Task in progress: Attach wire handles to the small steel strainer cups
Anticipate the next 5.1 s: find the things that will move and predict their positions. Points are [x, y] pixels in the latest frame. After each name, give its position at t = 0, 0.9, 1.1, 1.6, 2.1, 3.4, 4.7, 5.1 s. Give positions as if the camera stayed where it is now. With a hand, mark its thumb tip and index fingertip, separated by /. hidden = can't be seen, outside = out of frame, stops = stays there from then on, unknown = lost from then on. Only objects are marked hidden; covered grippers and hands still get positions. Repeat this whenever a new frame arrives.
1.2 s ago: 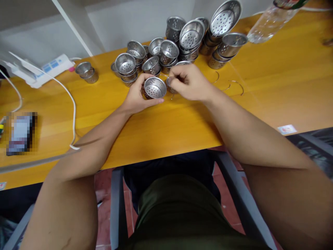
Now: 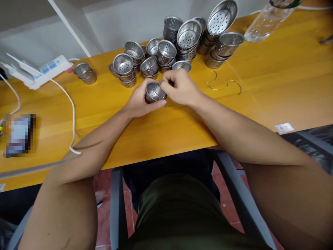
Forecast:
small steel strainer cup: [155, 92] [154, 95] [153, 95] [153, 94] [152, 93] [184, 38] hidden hidden
small steel strainer cup: [172, 83] [172, 83] [172, 83] [172, 83] [172, 83] [172, 83] [163, 84] [166, 80]
thin curved wire handle: [158, 89] [156, 97] [155, 97] [155, 96] [154, 96] hidden hidden hidden
left hand: [163, 106]/[159, 85] [161, 110]/[158, 90] [161, 111]/[159, 91] [160, 109]/[157, 91] [161, 108]/[157, 89] [162, 106]/[163, 79] [151, 88]/[148, 78] [154, 90]/[151, 82]
right hand: [150, 82]/[167, 86] [155, 103]/[159, 97] [155, 104]/[161, 98] [153, 105]/[161, 97] [156, 104]/[159, 95] [190, 48]/[189, 48] [163, 94]/[169, 86] [166, 81]/[174, 75]

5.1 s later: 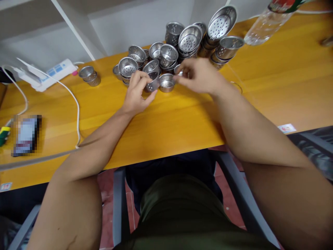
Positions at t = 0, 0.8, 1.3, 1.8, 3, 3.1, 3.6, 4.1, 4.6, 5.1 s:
small steel strainer cup: [151, 75] [153, 76] [156, 80] [152, 80] [150, 86] [151, 85] [154, 84] [153, 89] [157, 86] [158, 85]
thin curved wire handle: hidden hidden [174, 101] [173, 100] [173, 95] [176, 84] [179, 74] [169, 83] [171, 85] [173, 83]
left hand: [157, 92]/[154, 85] [156, 93]/[155, 85] [158, 96]/[146, 65] [155, 96]/[145, 71] [158, 101]/[147, 75] [158, 101]/[147, 76] [155, 103]/[151, 74] [159, 106]/[150, 80] [154, 101]/[154, 77] [156, 106]/[153, 78]
right hand: [168, 83]/[176, 78] [182, 101]/[181, 96] [181, 99]/[176, 99] [177, 104]/[178, 103] [174, 100]/[176, 101] [174, 90]/[174, 92] [165, 63]/[165, 63] [155, 77]/[157, 76] [155, 82]/[159, 81] [158, 80]/[166, 81]

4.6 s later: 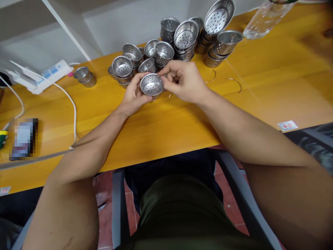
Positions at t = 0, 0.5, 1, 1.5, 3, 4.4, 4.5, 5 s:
small steel strainer cup: [152, 85] [153, 84] [155, 87] [155, 90] [151, 90] [143, 83] [147, 85] [152, 94]
thin curved wire handle: [165, 85] [166, 83] [167, 84] [163, 85] [153, 93] [146, 85] hidden hidden
left hand: [150, 101]/[150, 76] [153, 106]/[149, 77] [155, 107]/[153, 78] [158, 110]/[157, 78] [159, 103]/[154, 82] [151, 95]/[145, 74] [154, 98]/[147, 75] [156, 105]/[150, 85]
right hand: [150, 82]/[155, 80] [152, 80]/[161, 80] [152, 84]/[159, 82] [151, 85]/[158, 82] [154, 99]/[160, 93] [152, 91]/[152, 87] [155, 98]/[151, 94] [217, 78]/[217, 77]

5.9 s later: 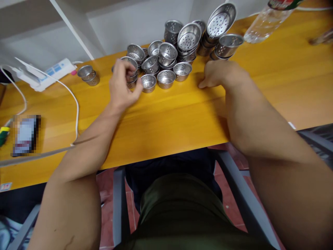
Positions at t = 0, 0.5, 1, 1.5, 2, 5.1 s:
small steel strainer cup: [86, 72] [91, 71] [95, 71] [97, 69] [93, 58] [203, 72]
small steel strainer cup: [93, 80] [99, 79] [104, 79] [105, 78] [96, 69] [141, 72]
thin curved wire handle: hidden hidden [196, 87] [194, 85] [202, 75] hidden

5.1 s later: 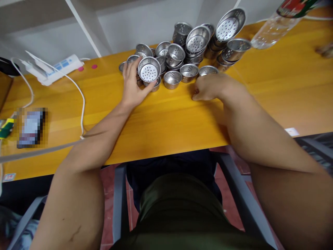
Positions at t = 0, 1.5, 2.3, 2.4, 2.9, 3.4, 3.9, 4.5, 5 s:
small steel strainer cup: [149, 71] [160, 83] [164, 86] [163, 87] [159, 88] [159, 89] [159, 90] [157, 85] [154, 84]
thin curved wire handle: hidden [175, 83] [173, 83] [170, 84] [165, 90] [164, 92] [163, 92] [159, 88] hidden
left hand: [153, 84]/[142, 57] [159, 100]/[159, 74] [167, 101]/[165, 75] [169, 104]/[165, 75] [166, 97]/[164, 84] [167, 103]/[163, 83] [166, 105]/[163, 83] [165, 96]/[159, 76] [163, 96]/[156, 75]
right hand: [193, 98]/[196, 95] [164, 77]/[168, 78] [161, 82]/[169, 81] [160, 84]/[166, 80] [167, 95]/[169, 90] [164, 95]/[168, 90] [166, 96]/[168, 91] [165, 83]/[166, 80] [163, 92]/[163, 87]

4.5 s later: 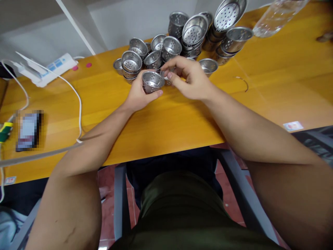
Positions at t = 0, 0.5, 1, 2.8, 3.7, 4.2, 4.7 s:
small steel strainer cup: [208, 67] [208, 67] [208, 67] [218, 22] hidden hidden hidden
small steel strainer cup: [153, 82] [150, 81] [155, 80] [169, 68] stops
thin curved wire handle: [245, 81] [245, 81] [245, 81] [245, 81] [245, 81] [233, 91] [226, 91]
left hand: [161, 93]/[154, 72] [160, 93]/[152, 71] [157, 97]/[154, 69] [156, 88]/[156, 76] [161, 94]/[151, 66] stops
right hand: [159, 79]/[161, 76] [158, 89]/[159, 84] [159, 95]/[154, 86] [208, 41]/[208, 40] [214, 68]/[215, 66] [223, 73]/[218, 73] [231, 92]/[232, 93]

